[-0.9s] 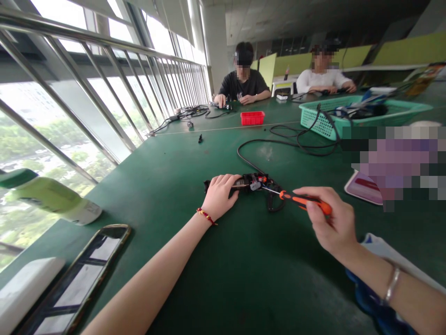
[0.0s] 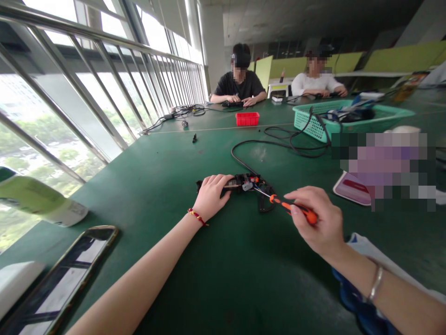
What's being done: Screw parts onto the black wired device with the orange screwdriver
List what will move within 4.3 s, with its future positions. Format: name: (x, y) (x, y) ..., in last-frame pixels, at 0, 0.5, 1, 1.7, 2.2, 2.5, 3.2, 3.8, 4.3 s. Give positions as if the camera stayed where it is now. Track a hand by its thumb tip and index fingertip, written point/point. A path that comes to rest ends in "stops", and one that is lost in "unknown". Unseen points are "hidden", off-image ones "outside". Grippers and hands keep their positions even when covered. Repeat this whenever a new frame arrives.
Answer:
orange and black screwdriver: (291, 207) (290, 208) (289, 208) (291, 201) (290, 198) (290, 209) (289, 199) stops
right hand: (291, 207)/(288, 199) (291, 207)/(287, 200) (290, 208)/(286, 203) (290, 206)/(293, 189) (290, 207)/(297, 188) (288, 208)/(286, 203) (289, 208)/(294, 190) (288, 208)/(291, 193) (288, 206)/(294, 190)

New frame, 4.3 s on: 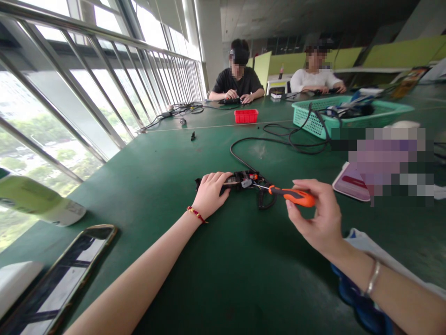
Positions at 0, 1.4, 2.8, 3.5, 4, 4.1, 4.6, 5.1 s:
right hand: (287, 203)/(293, 186) (286, 204)/(297, 183) (287, 201)/(298, 182) (287, 197)/(290, 188) (288, 196)/(291, 187) (288, 198)/(296, 182) (288, 199)/(295, 183) (287, 199)/(300, 179)

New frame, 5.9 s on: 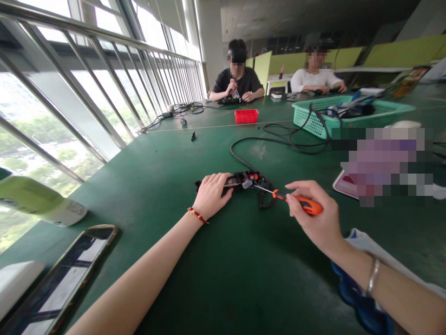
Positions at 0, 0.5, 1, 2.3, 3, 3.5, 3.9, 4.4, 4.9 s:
orange and black screwdriver: (295, 201) (295, 201) (292, 202) (271, 216) (275, 205) (279, 194) stops
black wired device: (236, 180) (236, 180) (236, 180) (160, 168) (173, 166) (239, 184) stops
left hand: (231, 189)/(232, 178) (231, 189)/(232, 179) (231, 188)/(232, 178) (165, 174)/(157, 165) (173, 170)/(176, 159) (229, 183)/(229, 175) (173, 179)/(181, 172) (203, 201)/(205, 206) (234, 196)/(236, 197)
right hand: (287, 199)/(289, 187) (287, 199)/(287, 193) (285, 202)/(285, 194) (267, 228)/(257, 218) (271, 215)/(262, 204) (275, 203)/(271, 192) (274, 206)/(269, 195) (274, 206)/(269, 195) (274, 202)/(271, 192)

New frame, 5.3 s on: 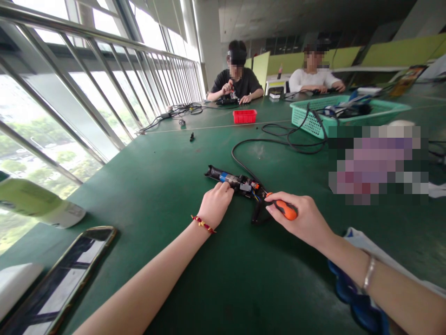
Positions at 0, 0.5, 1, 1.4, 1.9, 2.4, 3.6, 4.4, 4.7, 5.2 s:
orange and black screwdriver: (277, 203) (279, 205) (282, 212) (282, 212) (282, 212) (282, 212) (283, 198) (275, 199) (279, 198) (282, 200)
left hand: (228, 196)/(231, 196) (232, 188)/(236, 186) (232, 188)/(236, 186) (230, 187)/(235, 187) (234, 188)/(236, 187) (242, 194)/(238, 196) (242, 203)/(245, 196) (229, 192)/(228, 174) (228, 190)/(229, 176) (232, 193)/(231, 181)
right hand: (267, 208)/(266, 204) (270, 210)/(268, 207) (273, 215)/(268, 217) (271, 216)/(267, 216) (271, 217)/(267, 216) (271, 217)/(267, 216) (278, 205)/(276, 197) (278, 204)/(268, 194) (282, 203)/(278, 187) (282, 203)/(283, 189)

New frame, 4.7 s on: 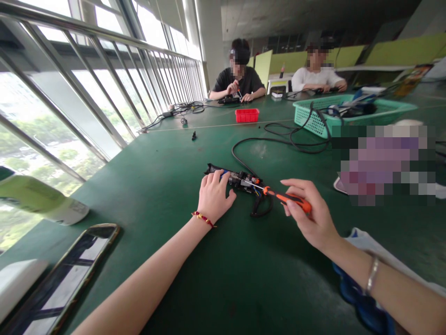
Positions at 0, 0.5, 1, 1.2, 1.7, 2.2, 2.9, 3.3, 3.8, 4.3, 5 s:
right hand: (286, 202)/(282, 186) (286, 203)/(287, 188) (288, 202)/(289, 190) (289, 204)/(297, 183) (288, 205)/(295, 186) (287, 205)/(292, 188) (286, 205)/(290, 190) (287, 203)/(290, 192) (286, 204)/(292, 189) (287, 205)/(294, 189) (285, 206)/(289, 192)

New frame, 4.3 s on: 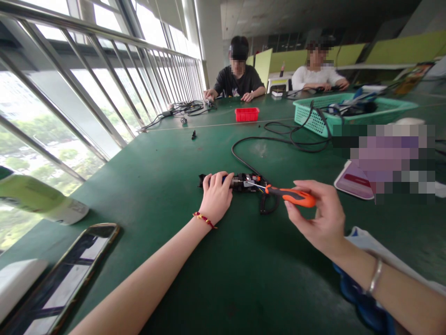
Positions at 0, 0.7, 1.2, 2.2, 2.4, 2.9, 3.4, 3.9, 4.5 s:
right hand: (287, 204)/(294, 188) (285, 205)/(289, 192) (285, 204)/(287, 194) (285, 203)/(291, 188) (286, 204)/(291, 189) (285, 203)/(289, 190) (283, 206)/(285, 196) (283, 206)/(286, 195) (285, 205)/(291, 188)

